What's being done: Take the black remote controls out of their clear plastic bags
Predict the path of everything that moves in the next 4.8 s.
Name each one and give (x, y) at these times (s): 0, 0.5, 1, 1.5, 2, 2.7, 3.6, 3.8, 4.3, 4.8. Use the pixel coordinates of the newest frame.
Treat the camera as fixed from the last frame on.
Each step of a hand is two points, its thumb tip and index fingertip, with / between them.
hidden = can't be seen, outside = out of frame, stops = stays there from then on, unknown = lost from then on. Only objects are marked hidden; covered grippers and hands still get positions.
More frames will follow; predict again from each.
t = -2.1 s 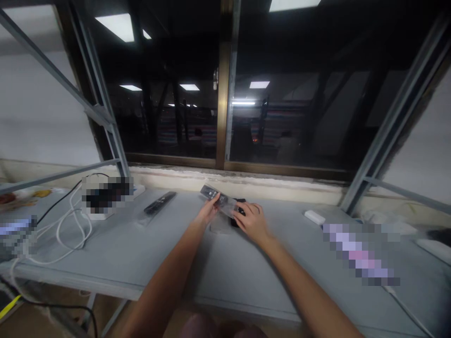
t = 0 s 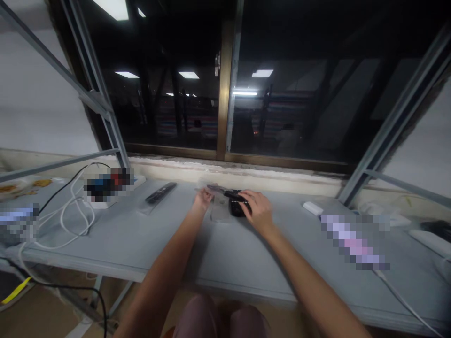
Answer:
black remote control: (230, 194) (260, 183) (261, 195) (254, 201) stops
black remote control: (161, 193) (161, 193) (161, 193) (161, 193) (161, 193) (161, 194) (173, 194) (176, 199) (231, 184) (227, 189)
clear plastic bag: (212, 192) (201, 194) (215, 191) (221, 209) stops
clear plastic bag: (156, 197) (156, 197) (156, 197) (156, 197) (156, 197) (155, 199) (171, 197) (176, 201) (233, 188) (229, 194)
left hand: (204, 189)/(208, 184) (197, 183)/(202, 183) (220, 190)/(211, 180) (230, 202)/(228, 199) (230, 203)/(229, 198) (169, 192)/(169, 190) (174, 193)/(166, 194) (178, 193)/(170, 195) (226, 178)/(226, 180) (227, 184)/(227, 185)
right hand: (241, 203)/(238, 195) (270, 185)/(270, 185) (265, 192)/(265, 193) (257, 202)/(254, 196) (256, 205)/(256, 199) (250, 204)/(252, 199) (249, 204)/(250, 199) (248, 203)/(249, 198) (240, 200)/(236, 195) (239, 204)/(235, 200)

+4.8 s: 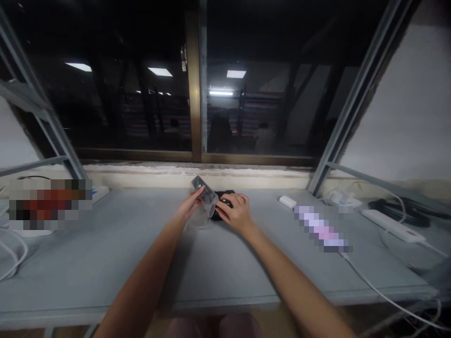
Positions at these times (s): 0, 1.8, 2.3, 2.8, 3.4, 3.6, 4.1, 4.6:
black remote control: (204, 194) (206, 196) (209, 196) (206, 198) (237, 187) (242, 185) (242, 195) (241, 200)
clear plastic bag: (206, 199) (205, 199) (206, 198) (198, 199) (181, 202) (179, 205) (194, 206) (198, 210)
right hand: (219, 209)/(214, 204) (218, 209)/(213, 202) (223, 205)/(215, 201) (220, 210)/(211, 207) (252, 188)/(254, 184) (251, 186)/(252, 184) (245, 196)/(243, 191) (245, 199)/(240, 193)

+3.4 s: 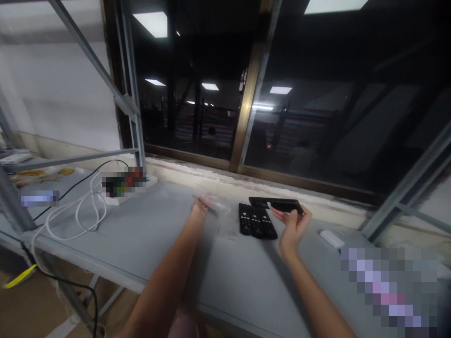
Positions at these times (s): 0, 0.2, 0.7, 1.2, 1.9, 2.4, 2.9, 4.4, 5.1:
black remote control: (276, 205) (281, 204) (275, 213) (272, 219) (273, 221) (272, 219) (283, 223) (278, 224) (278, 224)
clear plastic bag: (214, 205) (211, 207) (227, 212) (228, 217) (230, 223) (231, 223) (231, 223) (228, 221) (226, 209)
left hand: (201, 196)/(206, 191) (203, 192)/(210, 192) (226, 194)/(221, 181) (228, 202)/(227, 193) (239, 212)/(237, 205) (236, 205)/(235, 199) (203, 194)/(206, 194) (216, 199)/(220, 200) (217, 188)/(238, 199)
right hand: (294, 210)/(295, 206) (292, 207)/(291, 205) (278, 216)/(276, 209) (277, 219)/(271, 211) (279, 223)/(277, 218) (271, 220)/(273, 215) (253, 219)/(250, 207) (238, 227)/(236, 227) (232, 214)/(230, 213)

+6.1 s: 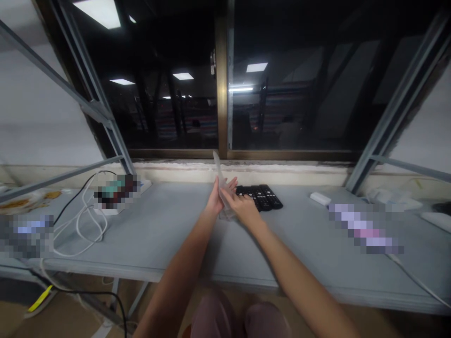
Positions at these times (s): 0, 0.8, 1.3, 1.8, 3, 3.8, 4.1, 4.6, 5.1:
black remote control: (272, 197) (272, 197) (268, 193) (263, 181) (228, 199) (219, 196) (217, 189) (225, 192) (231, 187)
clear plastic bag: (222, 183) (213, 191) (202, 191) hidden (195, 192) (210, 185) (214, 185) (224, 192) (233, 191)
left hand: (216, 177)/(229, 177) (204, 180)/(211, 181) (204, 182)/(206, 183) unknown
right hand: (233, 202)/(221, 190) (234, 199)/(229, 188) (271, 198)/(273, 195) (264, 180)/(256, 183) (237, 207)/(230, 194) (222, 214)/(218, 191) (226, 204)/(225, 185) (230, 200)/(227, 192) (235, 197)/(233, 188)

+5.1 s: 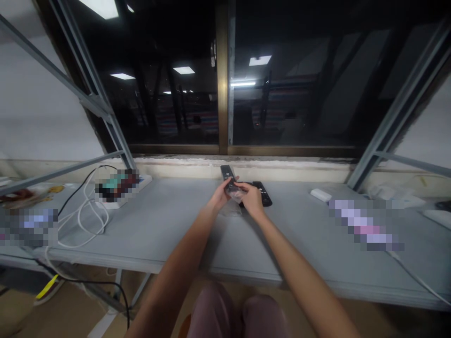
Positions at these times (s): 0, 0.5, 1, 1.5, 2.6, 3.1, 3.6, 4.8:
black remote control: (263, 193) (263, 193) (263, 193) (263, 193) (263, 193) (263, 193) (261, 191) (237, 182)
black remote control: (231, 182) (230, 180) (194, 183) (189, 190) stops
clear plastic bag: hidden hidden (227, 206) (230, 198) (226, 181) (215, 178) (207, 183) (203, 188)
clear plastic bag: (233, 187) (232, 188) (193, 187) (188, 194) stops
left hand: (231, 179)/(239, 178) (230, 181)/(231, 181) (197, 189)/(196, 183) (208, 177)/(208, 177) (224, 176)/(237, 177) (212, 176)/(222, 174) (208, 179)/(212, 176) (199, 180)/(206, 176)
right hand: (235, 192)/(233, 183) (238, 191)/(235, 181) (230, 218)/(225, 200) (238, 197)/(235, 199) (239, 194)/(231, 183) (235, 195)/(226, 186) (266, 195)/(266, 192) (244, 192)/(241, 179)

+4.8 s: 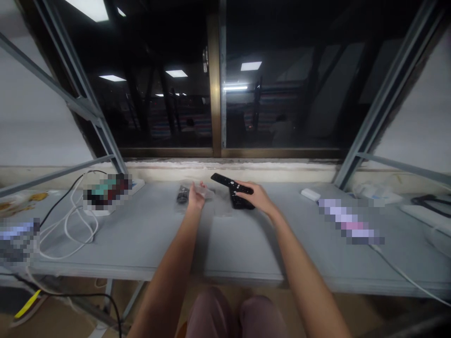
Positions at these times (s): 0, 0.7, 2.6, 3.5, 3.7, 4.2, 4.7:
black remote control: (232, 184) (220, 195) hidden (193, 193) stops
clear plastic bag: (222, 206) (222, 206) (222, 206) (217, 204) (217, 204) (215, 204) (219, 196)
left hand: (194, 183)/(201, 179) (204, 179)/(205, 176) unknown
right hand: (238, 193)/(235, 181) (225, 204)/(225, 192) (222, 219)/(219, 205) (231, 206)/(226, 208) (231, 206)/(226, 209) (229, 207)/(229, 211) (229, 203)/(230, 211)

